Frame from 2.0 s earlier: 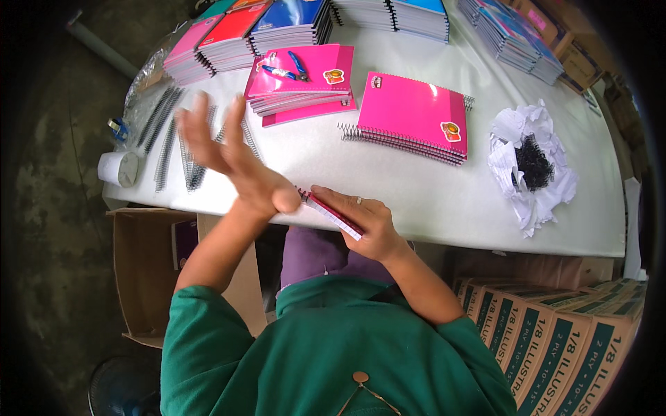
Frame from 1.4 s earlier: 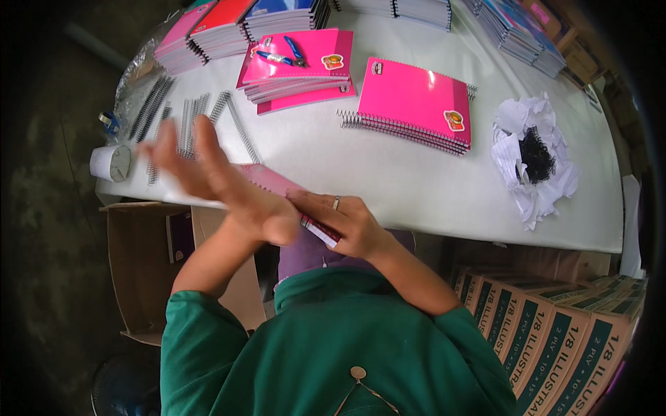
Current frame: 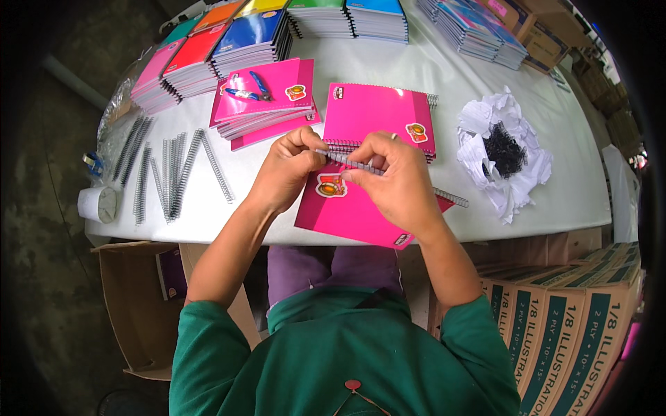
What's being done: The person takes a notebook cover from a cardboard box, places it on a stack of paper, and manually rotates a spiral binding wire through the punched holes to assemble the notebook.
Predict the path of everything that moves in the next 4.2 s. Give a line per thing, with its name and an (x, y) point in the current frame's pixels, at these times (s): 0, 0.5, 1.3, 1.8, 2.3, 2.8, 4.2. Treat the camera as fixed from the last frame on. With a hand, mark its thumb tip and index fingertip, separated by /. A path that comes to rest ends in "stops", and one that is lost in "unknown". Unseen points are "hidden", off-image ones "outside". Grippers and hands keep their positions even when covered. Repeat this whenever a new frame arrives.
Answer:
pink notebook: (364, 206) (380, 113) stops
pink notebook: (267, 89) (267, 89) (267, 89) (245, 50) (325, 188) (334, 191) (332, 178)
blue-handled pliers: (253, 90) (253, 90) (253, 90) (236, 109) (216, 133) (250, 156) (242, 99)
black spiral binding wire: (375, 171) (385, 84) stops
black spiral binding wire: (216, 167) (216, 167) (216, 167) (216, 167) (216, 167) (216, 167) (197, 150)
left hand: (322, 152)/(328, 142) (336, 98)/(325, 89) (332, 115)/(322, 100) (223, 63)/(222, 50) (274, 194)/(267, 163) (244, 157)/(234, 151) (184, 138)/(190, 147)
right hand: (350, 172)/(359, 158) (429, 124)/(436, 115) (430, 127)/(436, 118) (411, 134)/(445, 107) (362, 189)/(359, 178) (365, 198)/(359, 178) (366, 189)/(359, 167)

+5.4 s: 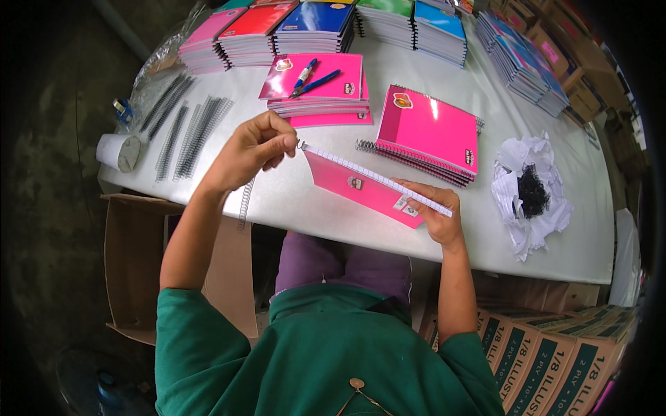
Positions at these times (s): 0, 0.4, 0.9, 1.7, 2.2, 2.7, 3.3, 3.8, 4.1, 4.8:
pink notebook: (373, 187) (370, 188) (363, 190) (358, 195) (343, 211) (328, 215) (323, 224) (344, 220) (333, 219) (344, 229)
black spiral binding wire: (249, 190) (280, 145) (298, 152) (298, 156) (233, 174) (241, 174) (295, 210) (299, 168) (281, 172) (253, 156)
left hand: (295, 135)/(292, 147) (296, 153)/(306, 127) (293, 156)/(299, 140) (282, 166)/(299, 123) (316, 225)/(284, 167) (319, 256)/(298, 202) (302, 234)/(248, 175) (362, 212)/(319, 156) (357, 243)/(351, 201) (363, 270)/(364, 231)
right hand: (408, 201)/(401, 184) (404, 202)/(400, 183) (395, 212)/(390, 189) (391, 209)/(385, 191) (375, 227)/(370, 208) (363, 239)/(357, 221) (356, 239)/(353, 216) (360, 223)/(352, 196) (358, 226)/(349, 204) (341, 232)/(339, 198)

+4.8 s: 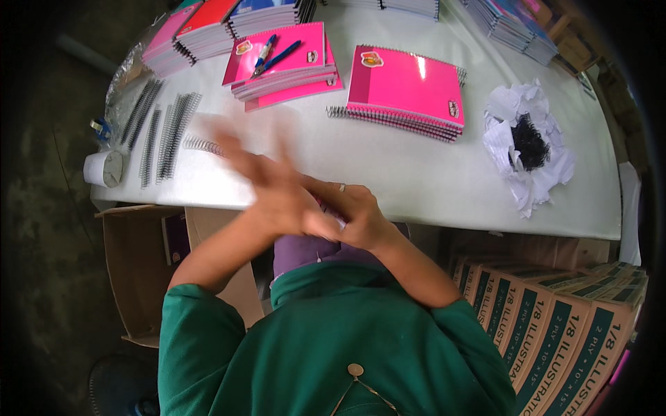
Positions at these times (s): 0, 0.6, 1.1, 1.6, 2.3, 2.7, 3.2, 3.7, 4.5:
pink notebook: (321, 205) (354, 202) (348, 159) (404, 86) (409, 88) (409, 82) (412, 86) (409, 80) (409, 80)
black spiral binding wire: (213, 148) (336, 142) (376, 126) (401, 118) (409, 119) (404, 112) stops
left hand: (348, 245)/(336, 204) (318, 146)/(324, 135) (311, 118)/(293, 94) (360, 90)/(340, 77) (376, 132)/(353, 78) (374, 124)/(358, 95) (367, 131)/(349, 118) (160, 390)/(175, 386) outside
right hand: (318, 209)/(306, 173) (348, 158)/(349, 143) (386, 126)/(408, 106) (449, 112)/(468, 108) (466, 108)/(466, 101) (464, 106)/(466, 100) (466, 108)/(468, 104) (460, 110)/(474, 104) (457, 113)/(474, 107)

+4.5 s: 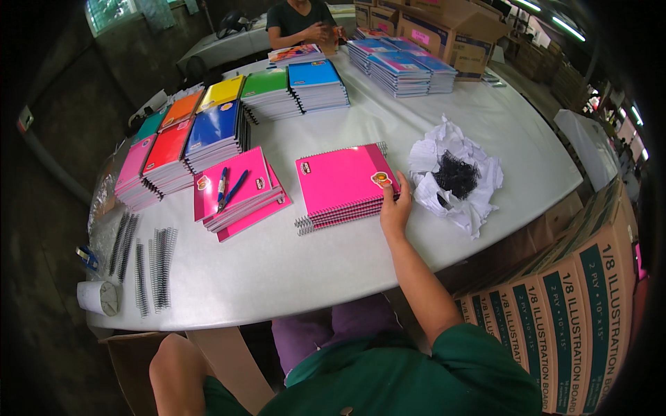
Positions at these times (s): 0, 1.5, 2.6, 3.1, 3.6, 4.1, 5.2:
pink notebook: (232, 183) (298, 220) (317, 258) (316, 245) stops
black spiral binding wire: hidden hidden (179, 257) (211, 247) (238, 245) (230, 260) (237, 286)
left hand: outside (238, 267)/(227, 246) (179, 253)/(172, 259) (208, 249)/(220, 243) (227, 241)/(237, 263) (231, 245)/(232, 256) (242, 251)/(243, 236)
right hand: (388, 185)/(400, 173) (340, 220)/(334, 206) (343, 262)/(333, 249) (341, 248)/(333, 231) (341, 247)/(332, 230) (343, 249)/(330, 239) (339, 252)/(329, 238)

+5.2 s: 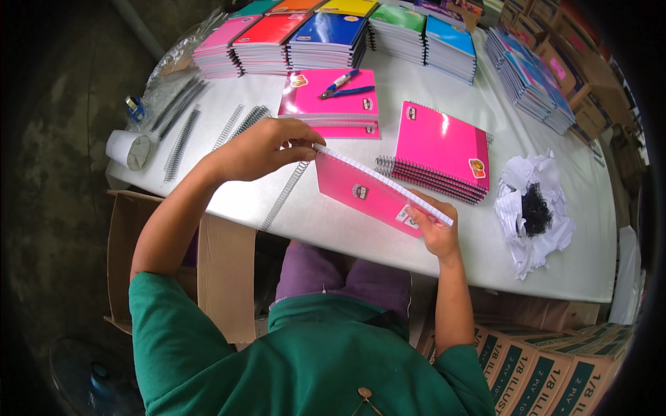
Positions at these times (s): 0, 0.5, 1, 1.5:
black spiral binding wire: (286, 190) (312, 198) (313, 143) (311, 151)
left hand: (312, 157)/(319, 143) (312, 154)/(312, 154) (308, 141)/(304, 155) (311, 153)/(311, 152)

